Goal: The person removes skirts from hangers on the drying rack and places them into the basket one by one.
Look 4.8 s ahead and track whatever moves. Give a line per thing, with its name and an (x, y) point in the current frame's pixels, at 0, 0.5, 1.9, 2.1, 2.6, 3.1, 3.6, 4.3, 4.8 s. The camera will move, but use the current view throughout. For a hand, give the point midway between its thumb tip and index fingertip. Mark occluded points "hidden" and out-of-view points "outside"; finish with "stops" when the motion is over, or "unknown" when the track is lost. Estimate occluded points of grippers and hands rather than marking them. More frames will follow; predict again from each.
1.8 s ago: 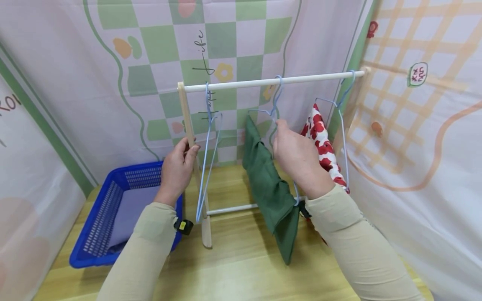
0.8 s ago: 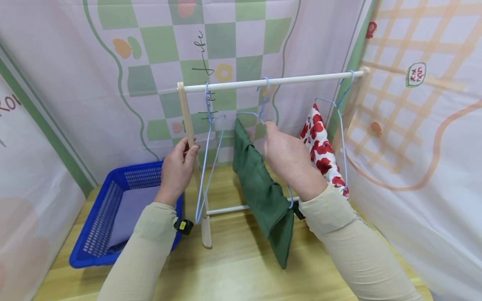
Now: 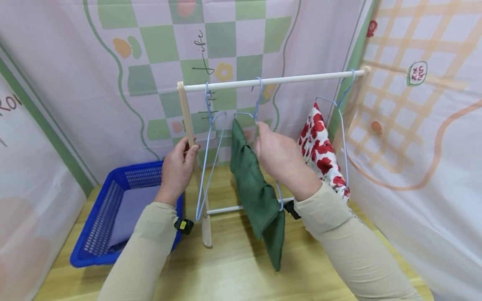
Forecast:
left hand: (207, 142) (207, 141) (207, 142) (207, 143) (200, 156) (214, 178) (240, 188) (245, 190) (240, 186)

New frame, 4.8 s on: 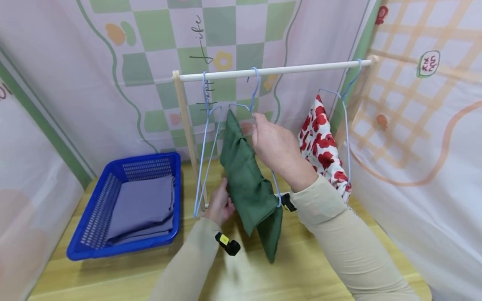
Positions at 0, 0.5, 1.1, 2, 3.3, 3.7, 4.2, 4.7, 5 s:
left hand: (239, 180) (235, 174) (236, 172) (235, 177) (226, 176) (226, 178) (223, 178) (219, 175) (218, 174)
right hand: (264, 121) (265, 121) (261, 116) (259, 116) (267, 115) (269, 115) (269, 114) stops

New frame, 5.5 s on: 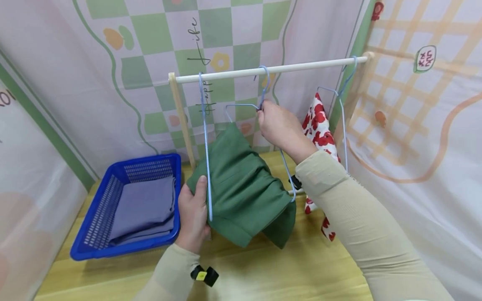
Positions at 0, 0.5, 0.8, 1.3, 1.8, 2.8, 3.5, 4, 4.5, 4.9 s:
green skirt: (241, 189) (240, 189) (239, 190) (236, 191) (235, 191) (233, 193) (228, 192) stops
left hand: (214, 175) (209, 174) (208, 175) (203, 174) (200, 174) (193, 179) (183, 180) (179, 182) (177, 183) (175, 185)

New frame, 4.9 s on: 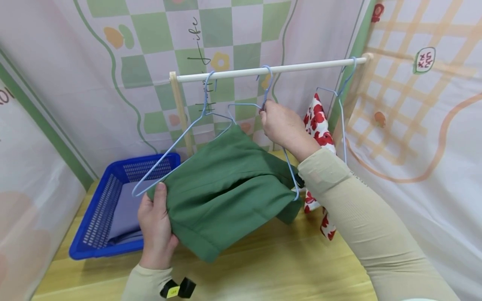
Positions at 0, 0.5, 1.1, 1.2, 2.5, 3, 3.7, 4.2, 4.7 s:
green skirt: (224, 192) (221, 193) (215, 194) (215, 194) (210, 201) (205, 211) (169, 231) (153, 224) (148, 220)
left hand: (174, 183) (170, 186) (163, 186) (163, 187) (150, 193) (143, 192) (121, 185) (116, 167) (125, 161)

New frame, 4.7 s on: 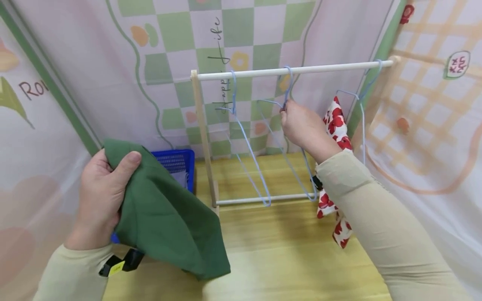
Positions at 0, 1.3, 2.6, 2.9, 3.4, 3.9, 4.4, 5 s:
green skirt: (166, 213) (163, 204) (169, 211) (172, 211) (175, 210) (178, 208) (172, 203) (167, 199)
left hand: (147, 155) (141, 134) (158, 147) (159, 146) (158, 145) (153, 141) (148, 133) (145, 123)

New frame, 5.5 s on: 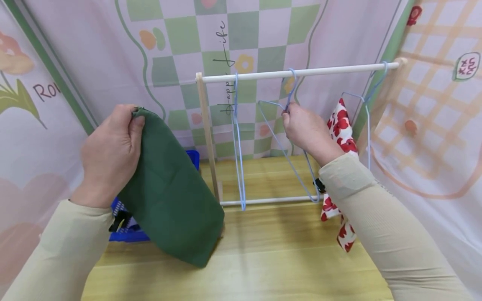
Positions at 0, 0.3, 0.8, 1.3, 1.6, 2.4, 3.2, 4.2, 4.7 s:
green skirt: (169, 191) (170, 190) (166, 197) (159, 203) (154, 209) (153, 211) (172, 191) (166, 181) (168, 173)
left hand: (150, 116) (156, 113) (164, 109) (170, 133) (163, 142) (160, 156) (157, 138) (146, 93) (152, 97)

